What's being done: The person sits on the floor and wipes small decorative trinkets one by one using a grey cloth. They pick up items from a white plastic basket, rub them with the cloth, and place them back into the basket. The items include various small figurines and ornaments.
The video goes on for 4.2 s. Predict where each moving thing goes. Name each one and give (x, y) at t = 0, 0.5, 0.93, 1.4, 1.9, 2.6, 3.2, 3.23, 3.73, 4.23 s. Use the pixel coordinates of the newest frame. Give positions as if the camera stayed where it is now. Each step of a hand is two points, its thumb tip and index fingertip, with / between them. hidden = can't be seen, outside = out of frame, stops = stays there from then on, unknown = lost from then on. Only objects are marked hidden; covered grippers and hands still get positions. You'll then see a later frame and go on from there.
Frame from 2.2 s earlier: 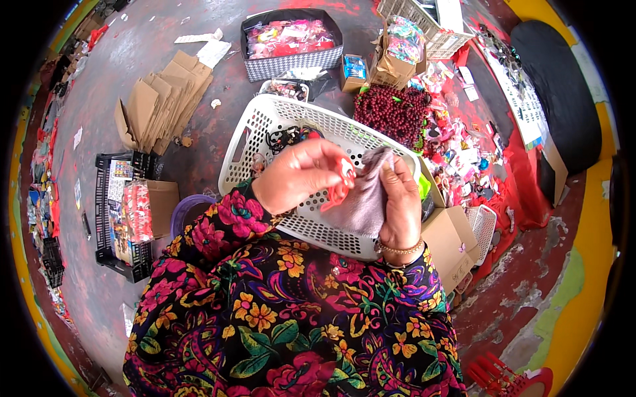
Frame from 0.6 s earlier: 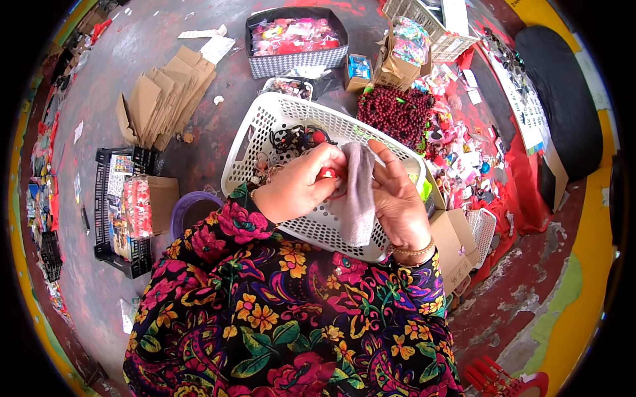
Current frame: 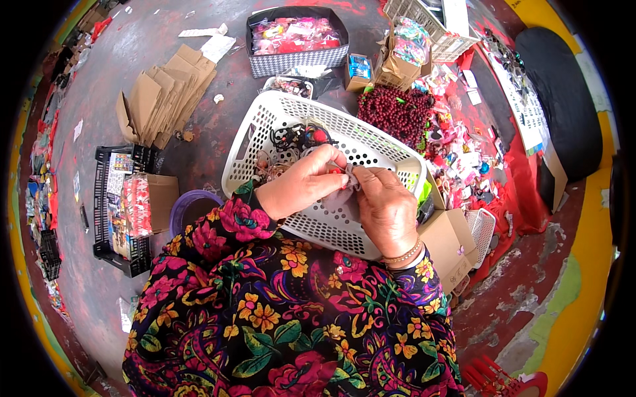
grey cloth: (344, 195) (342, 195) (347, 192) (347, 189) (336, 198) (358, 214) (376, 223) (376, 223) (375, 225) (371, 225)
red hair tie with charm: (338, 177) (326, 184) (331, 187) (337, 182) (342, 176) (237, 104) hidden hidden hidden hidden
large white perforated plastic basket: (323, 173) (323, 173) (323, 173) (323, 173) (323, 173) (330, 174) (353, 182) (353, 182) (353, 184) (347, 183)
left hand: (342, 179)/(348, 171) (324, 186)/(331, 172) (322, 194)/(331, 182) (341, 203)/(330, 196) (328, 170)/(326, 178) (223, 113)/(232, 100) (254, 148)/(255, 147) (257, 147)/(257, 147) (267, 116)/(267, 118) (254, 148)/(250, 149)
right hand: (363, 191)/(359, 170) (358, 201)/(353, 184) (362, 196)/(358, 178) (359, 199)/(355, 176) (358, 196)/(358, 175) (378, 197)/(379, 195) (401, 215)/(396, 205) (401, 215)/(396, 206) (399, 215)/(394, 205) (396, 217)/(391, 205)

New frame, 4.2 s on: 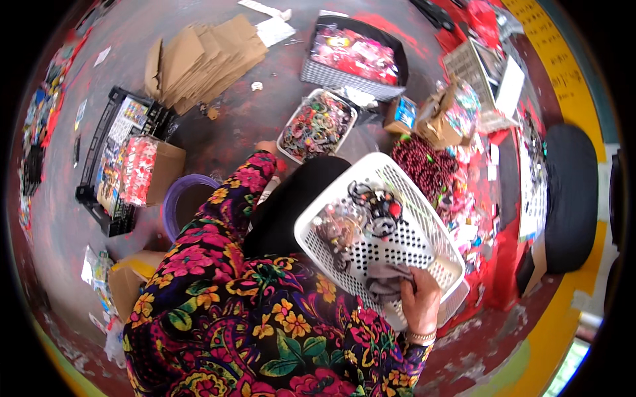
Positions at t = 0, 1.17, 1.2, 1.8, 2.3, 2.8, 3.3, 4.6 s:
grey cloth: (387, 281) (366, 269) (366, 269) (386, 258) (430, 255) (405, 251) (398, 257) (395, 266)
bunch of beaded hair ties: hidden (360, 199) (360, 201) (376, 219) (374, 223) (370, 237) (376, 248) (351, 260)
large white perforated plastic basket: (379, 236) (349, 217) stops
left hand: (280, 149)/(276, 147) (346, 202)/(354, 197) (348, 203)/(355, 197) (368, 204)/(384, 200) (365, 209)/(376, 197) (374, 236)/(374, 224) (382, 253)/(383, 235) (381, 248)/(384, 250)
right hand: (410, 281)/(410, 270) (377, 272)/(375, 263) (377, 273)/(375, 263) (408, 265)/(406, 246) (474, 256)/(462, 231) (438, 253)/(425, 226) (406, 261)/(419, 250) (395, 272)/(403, 247)

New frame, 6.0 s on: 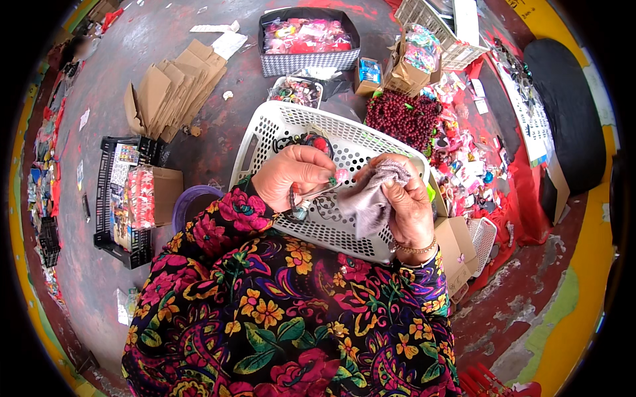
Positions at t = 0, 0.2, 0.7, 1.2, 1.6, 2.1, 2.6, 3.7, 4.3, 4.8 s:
grey cloth: (370, 197) (358, 195) (370, 189) (348, 180) (367, 193) (374, 196) (383, 181) (377, 194) (384, 199) (382, 185)
bunch of beaded hair ties: (312, 195) (312, 203) (309, 180) (312, 148) (341, 154) (356, 184) (335, 170) (360, 186) (358, 216) (354, 173)
left hand: (326, 172)/(330, 173) (334, 183)/(339, 183) (318, 141)/(328, 147) (305, 107)/(314, 111) (331, 127)/(341, 125) (356, 184)/(365, 181) (335, 151)/(344, 151) (359, 187)/(363, 180) (363, 206)/(365, 212) (347, 165)/(358, 165)
right hand: (385, 181)/(372, 162) (363, 190)/(357, 162) (387, 166)/(380, 154) (341, 193)/(352, 160) (377, 173)/(377, 154) (388, 175)/(380, 163) (412, 163)/(405, 148) (384, 175)/(383, 163) (404, 166)/(388, 168) (411, 161)/(382, 147)

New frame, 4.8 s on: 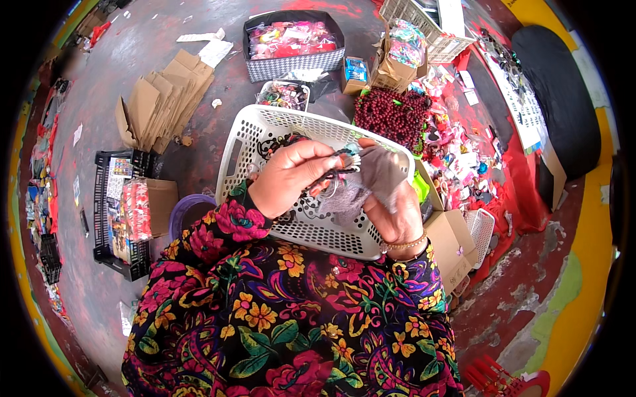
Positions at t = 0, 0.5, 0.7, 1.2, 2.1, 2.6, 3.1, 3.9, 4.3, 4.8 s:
grey cloth: (368, 181) (366, 191) (366, 194) (365, 186) (365, 182) (363, 197) (353, 203) (352, 206) (357, 207) (358, 202)
bunch of beaded hair ties: (338, 171) (348, 191) (347, 190) (330, 178) (333, 185) (329, 184) (326, 166) (342, 179) (351, 183) (341, 193)
left hand: (330, 163)/(342, 162) (346, 191)/(347, 195) (345, 192)/(347, 196) (321, 166)/(333, 170) (328, 179)/(335, 178) (323, 181)/(328, 166) (329, 171)/(342, 161) (335, 189)/(341, 176) (333, 200)/(343, 195) (328, 203)/(337, 206)
right hand: (396, 155)/(366, 143) (376, 168)/(372, 159) (380, 168)/(372, 163) (402, 155)/(372, 148) (395, 157)/(376, 153) (383, 170)/(369, 158) (346, 190)/(345, 164) (352, 187)/(355, 169) (358, 188)/(360, 172) (356, 182)/(355, 170)

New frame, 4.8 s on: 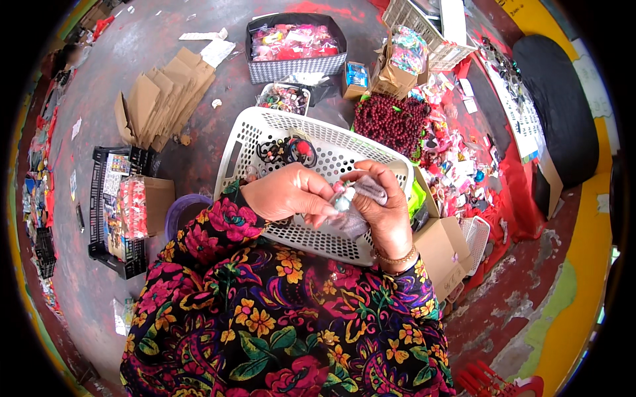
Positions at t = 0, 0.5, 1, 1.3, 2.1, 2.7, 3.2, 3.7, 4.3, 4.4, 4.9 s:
grey cloth: (358, 208) (363, 199) (324, 181) (332, 181) (358, 183) (328, 189) (337, 189) (335, 205) (344, 194) (346, 204) (358, 186)
bunch of beaded hair ties: (342, 198) (315, 171) hidden hidden (340, 197) (344, 205) (348, 213) (345, 207) (342, 201) (345, 204) (330, 175)
left hand: (329, 209)/(337, 212) (306, 179)/(316, 168) (325, 196)/(326, 193) (331, 199)/(338, 192) (323, 198)/(342, 192) (321, 205)/(327, 206) (328, 215)/(346, 211) (315, 208)/(326, 205) (322, 213)/(339, 206) (323, 214)/(344, 207) (320, 186)/(334, 176)
right hand: (357, 189)/(356, 177) (396, 166)/(376, 164) (336, 190)/(335, 167) (350, 182)/(342, 167) (381, 164)/(358, 154) (337, 192)/(333, 175) (348, 181)/(339, 174) (338, 209)/(336, 190) (350, 184)/(351, 175) (353, 182)/(353, 173) (381, 170)/(375, 158)

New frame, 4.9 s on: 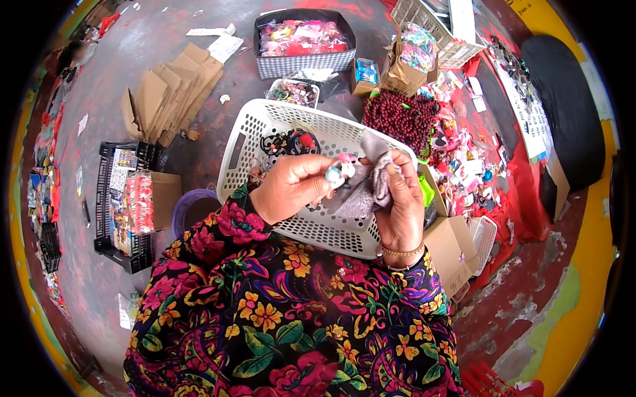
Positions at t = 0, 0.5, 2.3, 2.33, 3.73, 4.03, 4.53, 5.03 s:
grey cloth: (368, 182) (371, 183) (355, 215) (355, 215) (346, 216) (370, 190) (354, 189) (353, 201)
bunch of beaded hair ties: (340, 171) (338, 165) (341, 173) (341, 174) (336, 174) (338, 173) (335, 196) (340, 193)
left hand: (330, 181)/(344, 172) (331, 173)/(344, 165) (332, 177)/(341, 175) (332, 177)/(341, 174) (332, 168)/(341, 162) (333, 174)/(340, 161) (335, 187)/(334, 189) (338, 192)/(337, 193)
right hand: (391, 166)/(386, 154) (397, 168)/(388, 166) (364, 184)/(360, 175) (364, 184)/(360, 175) (352, 189)/(348, 183) (413, 162)/(391, 148) (348, 196)/(350, 174) (354, 192)/(357, 186)

